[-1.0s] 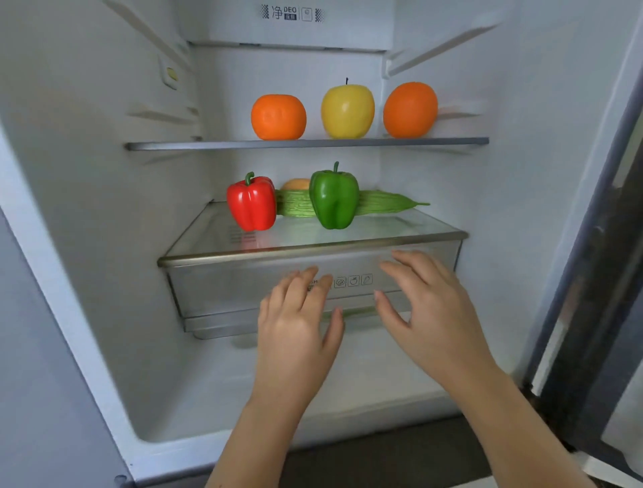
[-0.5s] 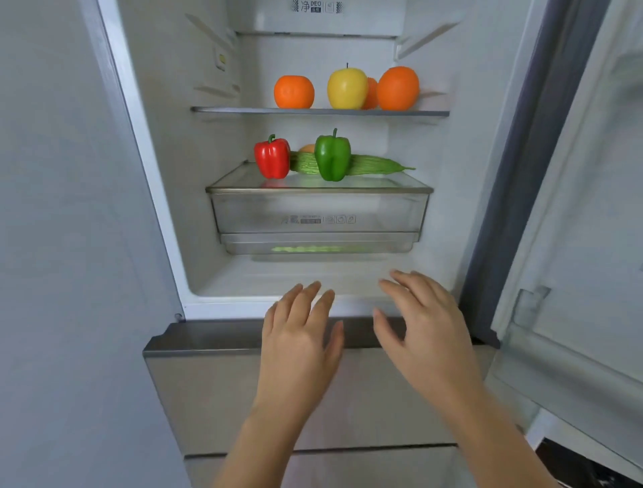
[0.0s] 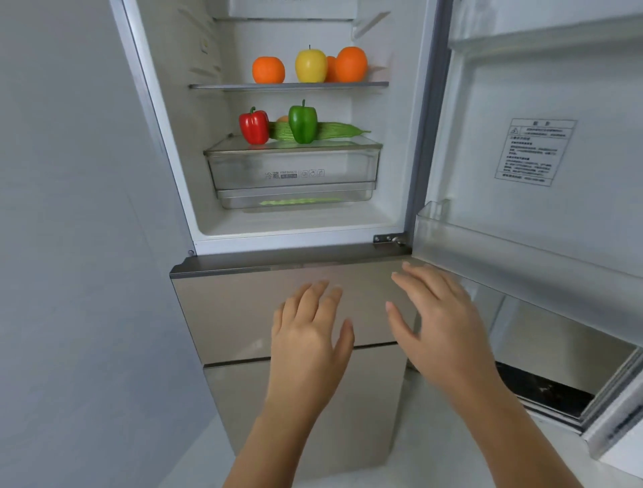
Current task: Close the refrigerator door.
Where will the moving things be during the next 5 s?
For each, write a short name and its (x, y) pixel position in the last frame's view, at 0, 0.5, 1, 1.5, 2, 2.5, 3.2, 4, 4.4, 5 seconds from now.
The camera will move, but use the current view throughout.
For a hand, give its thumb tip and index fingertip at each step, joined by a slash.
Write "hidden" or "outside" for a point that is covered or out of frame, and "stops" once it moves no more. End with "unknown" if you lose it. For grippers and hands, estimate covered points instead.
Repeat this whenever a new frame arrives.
refrigerator door: (543, 161) (543, 161) (543, 161) (540, 135) (523, 147) (495, 159) (433, 146) (340, 156) (313, 145) (310, 153)
left hand: (345, 317)/(336, 291) (549, 485)/(517, 418) outside outside outside outside (351, 478)/(332, 382) outside (211, 365)/(217, 324) (215, 270)/(212, 239)
right hand: (394, 298)/(398, 278) (614, 468)/(615, 413) outside outside outside outside outside (281, 456)/(289, 369) (269, 323)/(275, 272) (245, 253)/(249, 226)

